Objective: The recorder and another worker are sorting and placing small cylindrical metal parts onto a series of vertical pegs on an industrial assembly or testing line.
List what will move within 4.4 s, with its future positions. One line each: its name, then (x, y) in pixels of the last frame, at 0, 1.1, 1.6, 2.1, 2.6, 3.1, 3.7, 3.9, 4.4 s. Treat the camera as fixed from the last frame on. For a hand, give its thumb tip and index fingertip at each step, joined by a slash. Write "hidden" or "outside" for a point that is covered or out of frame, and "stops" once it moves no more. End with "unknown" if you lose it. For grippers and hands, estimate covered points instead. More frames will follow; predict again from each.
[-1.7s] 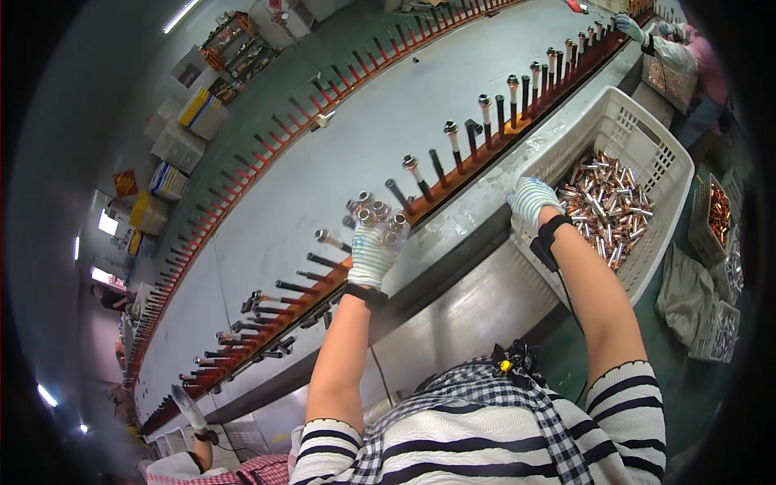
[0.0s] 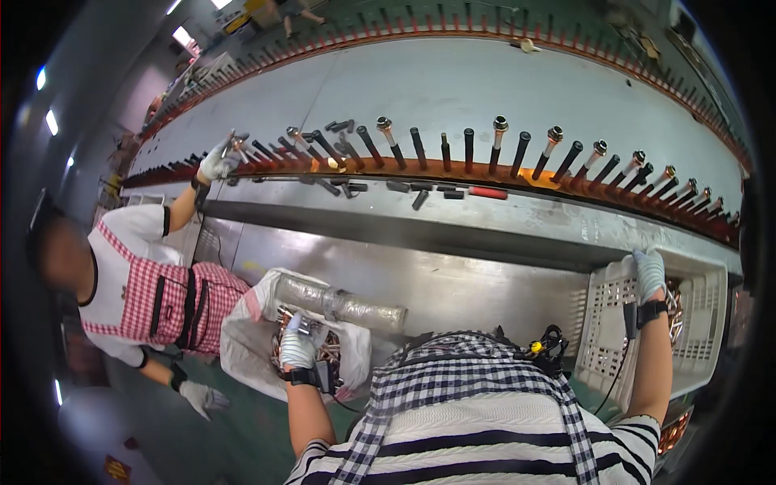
bunch of shiny metal tubes: hidden (370, 125) (426, 130) (445, 142) (488, 137) (509, 126) (540, 148) (518, 131) (540, 161)
left hand: (299, 317)/(304, 314) (386, 124)/(382, 123) (441, 145)/(437, 135) (463, 147)/(460, 143) (506, 150)/(508, 138) (535, 139)/(538, 133) (551, 173)/(552, 168) (534, 156)/(538, 146) (558, 184)/(560, 174)

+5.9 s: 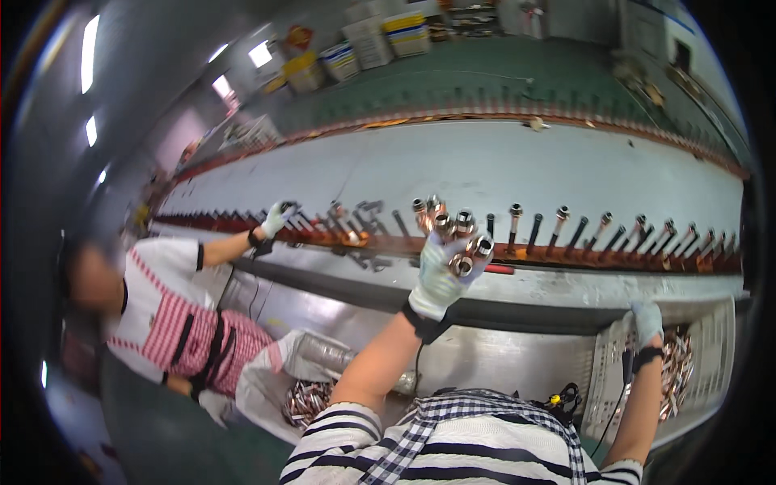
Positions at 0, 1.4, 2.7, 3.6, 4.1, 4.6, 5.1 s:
bunch of shiny metal tubes: hidden hidden (354, 201) (398, 200) (460, 209) (498, 220) (548, 233)
left hand: (480, 252)/(472, 235) (335, 308)/(337, 300) (380, 199)/(380, 194) (429, 205)/(430, 194) (488, 227)/(483, 211) (516, 242)/(515, 234) (554, 270)/(555, 255)
right hand: (636, 306)/(636, 309) (656, 303)/(660, 305) (654, 311)/(660, 318) (648, 308)/(656, 317) (646, 309)/(653, 319) stops

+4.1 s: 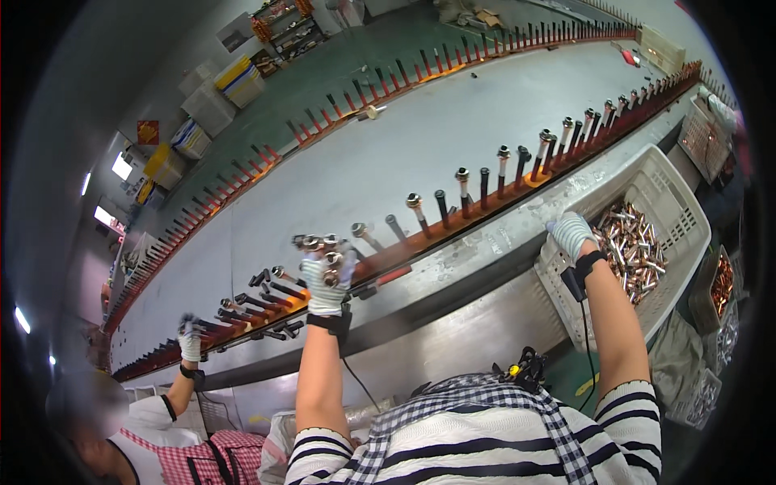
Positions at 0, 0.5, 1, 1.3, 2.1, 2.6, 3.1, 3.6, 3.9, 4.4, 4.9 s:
bunch of shiny metal tubes: (321, 252) (360, 240) (412, 225) (389, 223) (378, 224) (315, 383) (326, 459) hidden hidden hidden hidden
left hand: (354, 253)/(342, 242) (387, 248)/(383, 243) (436, 253)/(430, 239) (427, 239)/(421, 231) (407, 231)/(399, 214) (327, 379)/(332, 375) (314, 455)/(323, 454) (269, 393)/(268, 382) (404, 417)/(413, 397) (404, 424)/(417, 415) (301, 443)/(301, 434)
right hand: (551, 225)/(563, 227) (549, 225)/(561, 227) (547, 226)/(558, 228) (551, 225)/(560, 229) (548, 223)/(558, 226) (550, 222)/(559, 227) (556, 226)/(569, 213) (454, 418)/(434, 414) (473, 367)/(465, 380) (474, 371)/(471, 378) (241, 314)/(241, 298)

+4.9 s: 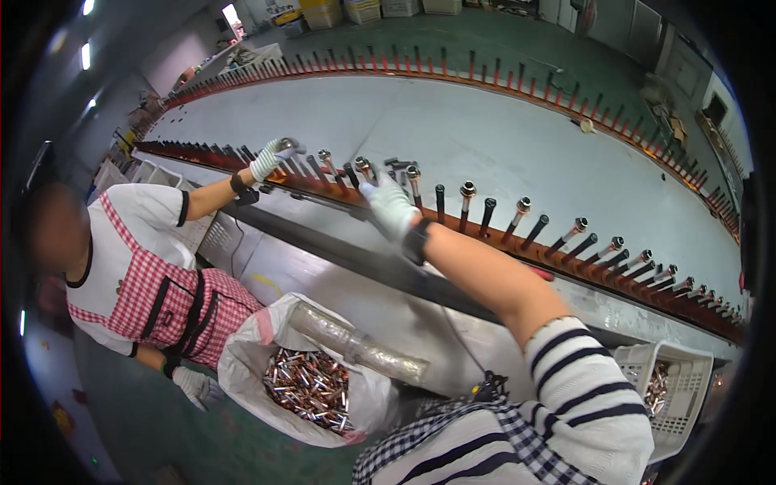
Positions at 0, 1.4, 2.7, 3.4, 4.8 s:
bunch of shiny metal tubes: hidden (487, 211) (524, 213) (614, 229) hidden
black smartphone: hidden hidden outside (459, 406) outside
left hand: (311, 361)/(315, 350) (350, 414)/(349, 411) outside/(339, 473) (453, 451)/(449, 404) outside/(513, 475)
right hand: (360, 192)/(366, 174) (484, 210)/(487, 196) (508, 217)/(520, 199) (598, 222)/(609, 213) (470, 420)/(443, 410)

